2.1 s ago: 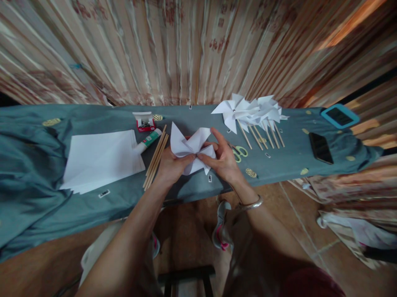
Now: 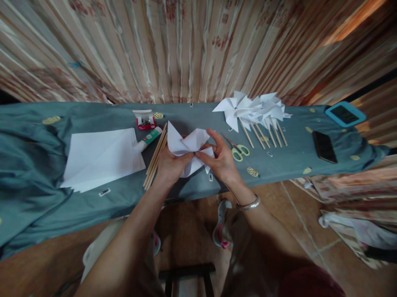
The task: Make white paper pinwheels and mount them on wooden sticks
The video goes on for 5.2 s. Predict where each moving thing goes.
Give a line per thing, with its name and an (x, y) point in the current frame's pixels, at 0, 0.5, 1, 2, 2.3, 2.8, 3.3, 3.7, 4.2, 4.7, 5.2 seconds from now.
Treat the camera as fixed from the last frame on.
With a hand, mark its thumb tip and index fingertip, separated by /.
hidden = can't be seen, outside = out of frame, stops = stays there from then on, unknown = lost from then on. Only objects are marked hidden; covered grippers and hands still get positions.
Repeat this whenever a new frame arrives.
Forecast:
white paper pinwheel: (192, 150) (191, 149) (192, 150) (191, 150) (191, 150) (191, 150) (191, 150) (191, 151) (191, 152) (212, 142) (220, 142)
wooden stick: (156, 161) (156, 161) (156, 161) (156, 161) (156, 161) (156, 161) (156, 161) (156, 161) (156, 161) (160, 151) (163, 144)
left hand: (195, 153)/(187, 140) (195, 152)/(186, 138) (195, 153)/(186, 140) (193, 153)/(184, 139) (194, 152)/(184, 139) (194, 154)/(184, 139) (194, 153)/(186, 141) (194, 153)/(186, 141) (195, 155)/(187, 143) (171, 143)/(171, 137) (162, 149)/(166, 147)
right hand: (195, 153)/(205, 131) (195, 151)/(204, 130) (195, 153)/(206, 130) (194, 153)/(202, 134) (195, 152)/(203, 133) (194, 152)/(203, 132) (194, 153)/(202, 133) (194, 153)/(201, 133) (194, 155)/(202, 135) (216, 143)/(220, 128) (225, 145)/(225, 130)

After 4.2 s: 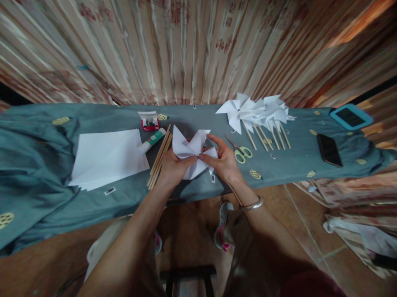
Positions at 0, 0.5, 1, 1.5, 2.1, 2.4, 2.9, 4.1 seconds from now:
white paper pinwheel: (194, 153) (215, 143) (223, 144) (226, 146) hidden hidden (241, 130) (216, 140)
wooden stick: (161, 163) (164, 153) (167, 145) (175, 147) (219, 122) (226, 104) (214, 96) hidden
left hand: (198, 156)/(191, 144) (174, 144)/(174, 138) (166, 150)/(169, 147) (170, 149)/(176, 142) (211, 129)/(208, 126) (214, 116)/(215, 111) (221, 109)/(213, 114) (220, 136)/(217, 131)
right hand: (198, 156)/(205, 137) (219, 144)/(223, 130) (228, 147)/(228, 132) (234, 148)/(233, 132) unknown

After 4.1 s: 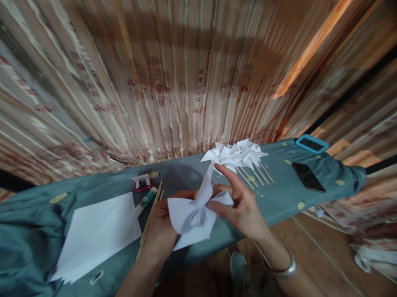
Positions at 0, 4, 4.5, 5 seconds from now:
white paper pinwheel: (197, 212) (220, 262) (219, 260) (219, 258)
left hand: (201, 206)/(199, 198) (208, 219)/(216, 216) stops
right hand: (207, 205)/(214, 166) (239, 264)/(234, 213) unknown

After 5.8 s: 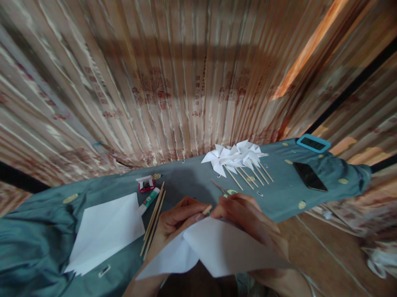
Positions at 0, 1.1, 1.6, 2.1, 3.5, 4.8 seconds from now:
left hand: (203, 218)/(210, 210) (205, 217)/(210, 209) (202, 221)/(212, 212) (200, 221)/(211, 210) (200, 212)/(204, 205) (199, 218)/(204, 212)
right hand: (227, 237)/(222, 205) (223, 229)/(219, 201) (231, 245)/(221, 202) (236, 240)/(212, 212) (221, 227)/(210, 209) unknown

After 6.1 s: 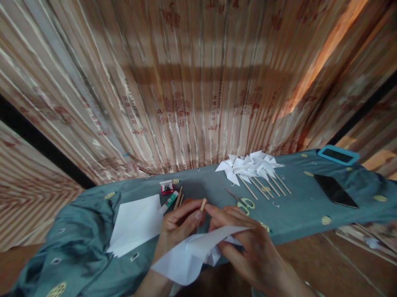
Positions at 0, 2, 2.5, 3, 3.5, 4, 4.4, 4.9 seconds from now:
white paper pinwheel: (196, 252) hidden (216, 251) (220, 251) (219, 251) (216, 240) (205, 223) (207, 226)
wooden stick: (203, 206) (215, 218) (215, 220) (217, 220) (216, 219) (214, 217) hidden hidden
left hand: (204, 212)/(206, 204) (218, 226)/(217, 215) (215, 227)/(218, 217) (215, 224)/(219, 217) (216, 224)/(219, 217) (211, 220)/(218, 215) (207, 219)/(207, 216) (210, 225)/(210, 226)

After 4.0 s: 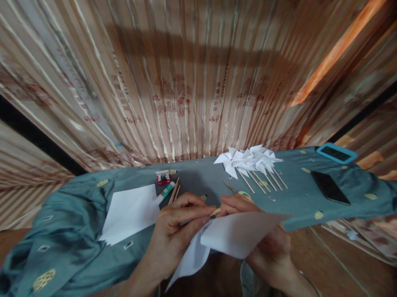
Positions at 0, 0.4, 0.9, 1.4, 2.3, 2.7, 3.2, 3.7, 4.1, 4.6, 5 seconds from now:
white paper pinwheel: (216, 237) (202, 216) (203, 218) (203, 213) (202, 217) (202, 217) (202, 217) (201, 215) (201, 215) (202, 215) (205, 221)
wooden stick: (215, 212) hidden hidden hidden (182, 259) (180, 260) (176, 261) (176, 261) (178, 255) (183, 257) (196, 268)
left hand: (211, 215)/(219, 209) (205, 212)/(205, 209) (207, 218)/(206, 219) (204, 218)/(204, 219) (200, 225)/(201, 230) (200, 222)/(200, 230) (200, 222)/(201, 228) (199, 222)/(200, 228) (198, 220)/(198, 228) (202, 224)/(201, 232) (207, 241)/(208, 246)
right hand: (224, 227)/(219, 203) (209, 208)/(203, 201) (207, 212)/(203, 211) (205, 211)/(206, 212) (204, 213)/(202, 216) (202, 213)/(202, 215) (202, 214)/(201, 214) (200, 213)/(201, 215) (201, 210)/(202, 214) (202, 211)/(204, 214) (205, 218)/(207, 218)

